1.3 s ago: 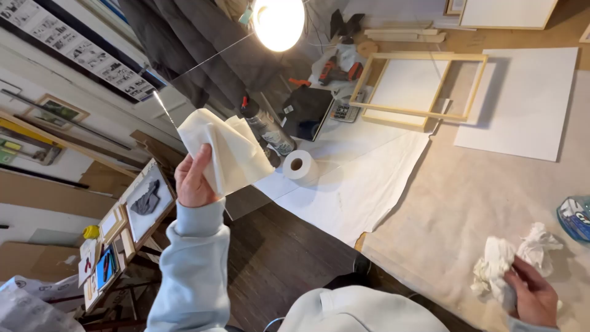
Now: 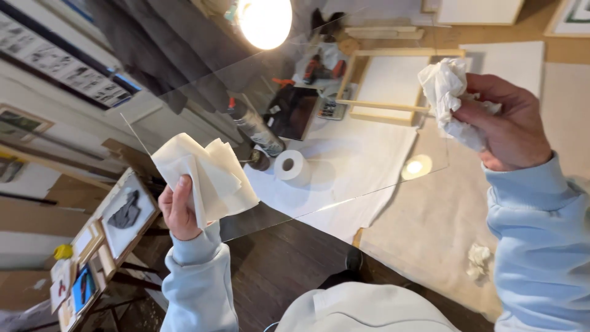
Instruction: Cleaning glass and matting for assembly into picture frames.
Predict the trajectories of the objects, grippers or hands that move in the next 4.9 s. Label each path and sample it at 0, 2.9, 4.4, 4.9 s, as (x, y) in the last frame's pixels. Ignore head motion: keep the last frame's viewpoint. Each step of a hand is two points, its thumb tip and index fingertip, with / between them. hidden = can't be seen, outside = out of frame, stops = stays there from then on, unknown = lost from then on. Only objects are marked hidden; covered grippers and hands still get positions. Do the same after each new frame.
clear glass pane: (295, 134) (343, 114) (389, 173) (396, 166)
folded white paper towel: (207, 177) (280, 170) (303, 189) (309, 191)
crumpled white paper towel: (452, 100) (419, 4) (367, 122) (352, 127)
left hand: (181, 183)/(192, 175) (265, 177)/(276, 173) (278, 190)/(292, 191) (283, 192)/(295, 193)
right hand: (459, 106)/(462, 79) (430, 29)/outside (389, 151)/(380, 114) (392, 144)/(382, 120)

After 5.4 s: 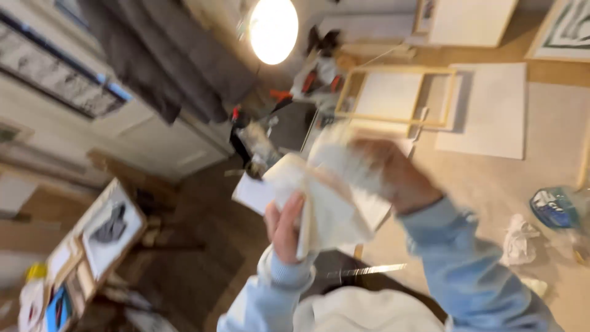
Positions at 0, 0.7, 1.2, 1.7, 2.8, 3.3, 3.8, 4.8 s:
clear glass pane: (406, 171) (401, 174) (377, 171) (373, 181) (370, 173) (380, 151) (356, 109) (378, 100)
folded white paper towel: (318, 205) (321, 199) (310, 201) (313, 207) (308, 205) (292, 198) (282, 169) (294, 162)
crumpled white paper towel: (346, 157) (365, 140) (401, 157) (351, 156) (402, 128) (434, 126) (407, 127) (345, 129)
left hand: (309, 196)/(303, 200) (310, 205)/(304, 198) (296, 187)/(297, 197) (302, 190)/(300, 206) (292, 193)/(291, 207) (272, 187)/(274, 200) (271, 162)/(275, 181) (279, 167)/(291, 170)
right hand: (387, 158)/(374, 134) (381, 151)/(373, 131) (400, 142)/(386, 136) (368, 160)/(361, 142) (387, 149)/(378, 131) (455, 142)/(447, 125) (520, 95)/(500, 84) (372, 141)/(363, 121)

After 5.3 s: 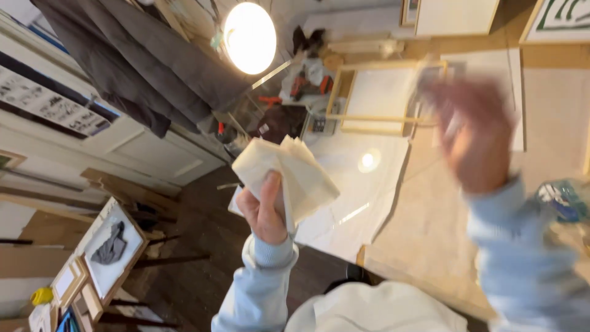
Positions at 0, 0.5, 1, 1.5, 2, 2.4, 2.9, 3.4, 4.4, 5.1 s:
clear glass pane: (369, 120) (330, 99) (312, 97) (312, 97) (292, 141) (266, 155) (285, 150) (294, 161) (297, 167) (320, 151)
folded white paper towel: (288, 178) (261, 159) (257, 156) (266, 150) (221, 212) (197, 240) (222, 230) (223, 233) (228, 228) (246, 215)
crumpled white paper towel: (435, 92) (459, 38) (301, 194) (382, 138) (272, 230) (410, 72) (272, 193) (321, 167) (380, 125) (262, 197)
left hand: (269, 177)/(282, 177) (239, 151)/(243, 161) (234, 146)/(241, 150) (241, 154)/(255, 147) (208, 218)/(210, 207) (194, 248)/(180, 247) (219, 236)/(202, 231) (219, 242)/(204, 237) (229, 237)/(212, 234) (235, 221)/(242, 211)
right hand: (421, 106)/(410, 89) (439, 67)/(433, 47) (327, 185)/(324, 180) (379, 145)/(372, 143) (275, 239)/(271, 235) (436, 97)/(430, 109) (294, 208)/(286, 194) (345, 176)/(337, 162) (391, 136)/(381, 126) (288, 195)/(274, 177)

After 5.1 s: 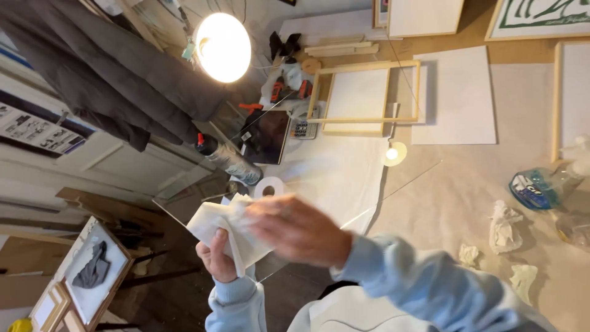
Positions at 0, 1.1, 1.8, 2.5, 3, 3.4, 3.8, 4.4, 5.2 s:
clear glass pane: (300, 157) (314, 172) (321, 173) (318, 184) (320, 194) (319, 210) (318, 209) (290, 208) (303, 262)
folded white paper towel: (229, 231) (232, 238) (238, 247) (234, 251) (235, 258) (234, 262) (235, 254) (213, 253) (241, 283)
crumpled white paper towel: (242, 214) (346, 177) (374, 171) (364, 182) (362, 105) (348, 100) (346, 108) (396, 130) (414, 240)
left hand: (217, 238)/(223, 227) (208, 241)/(221, 219) (213, 248)/(224, 228) (210, 251)/(224, 231) (212, 258)/(225, 235) (211, 260)/(227, 241) (209, 259)/(223, 239) (190, 258)/(201, 244) (232, 279)/(226, 293)
right hand: (268, 208)/(252, 193) (370, 174)/(362, 151) (385, 171)/(373, 150) (390, 159)/(393, 160) (370, 120)/(366, 92) (361, 120)/(353, 93) (368, 119)/(356, 83) (417, 130)/(401, 107) (424, 234)/(414, 229)

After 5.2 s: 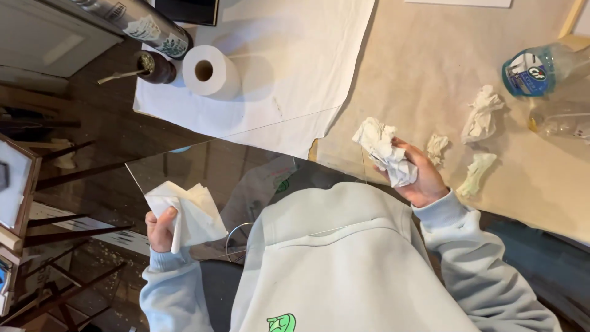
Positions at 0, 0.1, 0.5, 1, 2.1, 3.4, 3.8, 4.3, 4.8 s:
clear glass pane: (258, 180) (261, 180) (267, 180) (268, 184) (262, 196) (279, 197) (269, 187) (277, 202) (263, 191)
folded white paper towel: (186, 212) (191, 209) (198, 204) (198, 203) (252, 125) (296, 149) (307, 142) (309, 157) (299, 149)
crumpled white paper towel: (385, 150) (385, 152) (390, 138) (371, 144) (358, 162) (350, 137) (418, 95) (344, 153) (345, 146)
left hand: (174, 210)/(170, 226) (180, 206)/(175, 222) (186, 203)/(181, 218) (187, 198)/(182, 215) (243, 123)/(245, 125) (297, 146)/(289, 148) (300, 146)/(293, 148) (306, 152)/(295, 153) (296, 155)/(287, 153)
right hand: (398, 143)/(387, 136) (399, 148)/(389, 139) (389, 140)/(400, 125) (378, 141)/(381, 133) (361, 165)/(362, 151) (350, 136)/(357, 135) (432, 100)/(426, 80) (340, 147)/(341, 150) (348, 149)/(347, 148)

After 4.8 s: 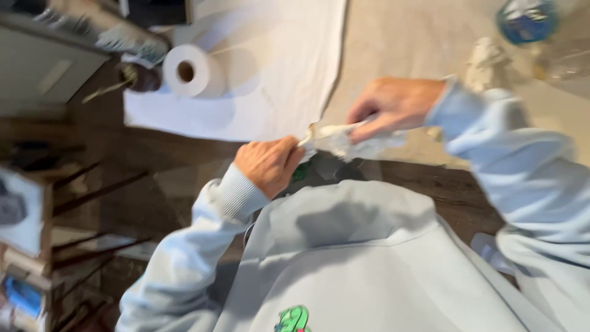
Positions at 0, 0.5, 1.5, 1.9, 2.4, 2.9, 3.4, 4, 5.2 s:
clear glass pane: (272, 198) (276, 201) (269, 213) (268, 211) (268, 205) (259, 210) (261, 200) (268, 200) (254, 210)
folded white paper towel: (302, 149) (298, 151) (275, 149) (277, 155) (263, 167) (254, 179) (248, 154) (252, 150) (246, 184)
crumpled white paper towel: (350, 139) (410, 137) (340, 146) (356, 178) (364, 205) (373, 205) (373, 206) (374, 209) (366, 200)
left hand: (301, 156)/(291, 155) (290, 146)/(279, 152) (273, 143)/(262, 150) (272, 146)/(261, 152) (264, 149)/(255, 154) (238, 153)/(256, 149) (228, 137)/(239, 137) (235, 143)/(241, 127) (244, 180)/(243, 181)
right hand: (354, 142)/(353, 141) (426, 133)/(413, 120) (341, 152)/(343, 151) (355, 176)/(355, 175) (362, 208)/(361, 206) (371, 206)/(366, 199) (372, 208)/(367, 200) (375, 211)/(367, 197) (366, 203)/(361, 194)

